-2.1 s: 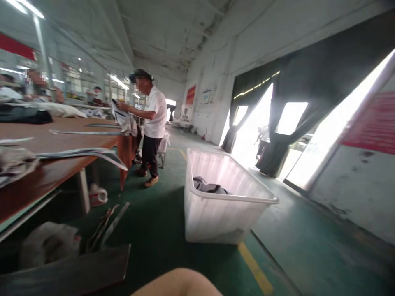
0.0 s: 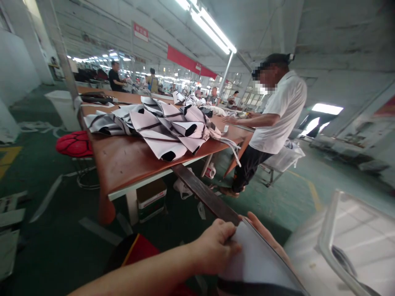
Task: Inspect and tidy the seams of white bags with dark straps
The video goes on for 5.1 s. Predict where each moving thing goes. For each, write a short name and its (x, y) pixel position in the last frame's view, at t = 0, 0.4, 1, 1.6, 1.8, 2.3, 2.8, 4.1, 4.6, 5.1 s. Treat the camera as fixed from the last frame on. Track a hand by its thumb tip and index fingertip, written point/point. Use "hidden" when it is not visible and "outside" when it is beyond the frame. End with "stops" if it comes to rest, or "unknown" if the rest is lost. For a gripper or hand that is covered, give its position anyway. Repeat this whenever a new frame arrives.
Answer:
white bag with dark straps: (259, 267) (254, 268) (250, 259) (211, 213) (202, 205) (197, 197) (197, 199) (195, 200) (194, 201) (198, 200)
left hand: (238, 251)/(241, 248) (236, 252)/(240, 251) (226, 234)/(225, 237) (191, 193)/(192, 198) (179, 182)/(179, 187) (182, 184)/(191, 178) (181, 187)/(192, 174) (180, 189)/(188, 178) (177, 186)/(183, 174) (179, 183)/(187, 175)

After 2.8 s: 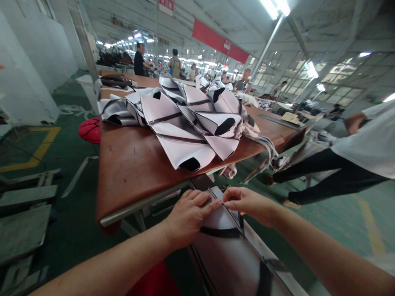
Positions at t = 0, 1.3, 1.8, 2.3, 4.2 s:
white bag with dark straps: (236, 253) (229, 250) (228, 249) (236, 255) (250, 270)
left hand: (206, 216)/(226, 202) (204, 219)/(219, 206) (200, 215)/(211, 197) (203, 209)/(217, 198) (219, 232)/(238, 231)
right hand: (225, 207)/(226, 205) (218, 198)/(223, 202) (207, 188)/(213, 186) unknown

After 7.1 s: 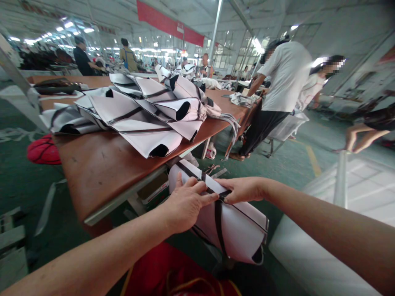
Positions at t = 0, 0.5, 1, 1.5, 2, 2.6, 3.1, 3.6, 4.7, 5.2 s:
white bag with dark straps: (221, 214) (224, 213) (222, 202) (214, 206) (215, 205) (215, 203) (218, 205) (218, 205) (215, 202) (213, 201)
left hand: (199, 205)/(220, 199) (219, 215)/(235, 208) (214, 226)/(249, 219) (227, 224)/(238, 213) (236, 236)/(246, 217) (253, 249)/(263, 228) (246, 232)/(263, 228) (253, 228)/(249, 229) (252, 222)/(254, 225) (252, 227)/(254, 230)
right hand: (226, 204)/(206, 192) (241, 214)/(221, 202) (253, 226)/(230, 189) (246, 218)/(227, 198) (257, 229)/(238, 201) (259, 228)/(243, 204) (263, 232)/(243, 208) (263, 230)/(244, 209) (260, 219)/(259, 224) (262, 229)/(257, 229)

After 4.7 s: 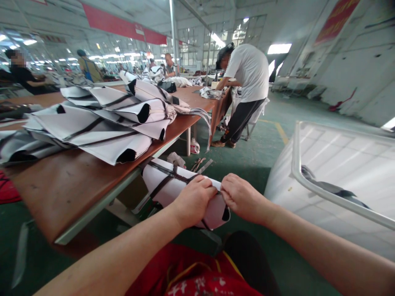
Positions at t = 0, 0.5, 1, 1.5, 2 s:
left hand: (214, 196)/(218, 198) (215, 200)/(216, 202) (213, 203)/(222, 198) (210, 208)/(220, 201) (207, 216)/(218, 197)
right hand: (221, 192)/(222, 197) (225, 199)/(222, 201) (223, 198)/(220, 201) (230, 210)/(219, 203) (217, 194)/(217, 188)

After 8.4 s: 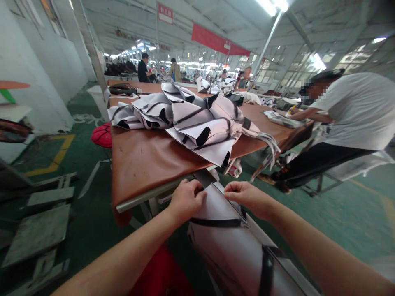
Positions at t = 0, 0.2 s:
left hand: (205, 194)/(205, 194) (210, 208)/(223, 196)

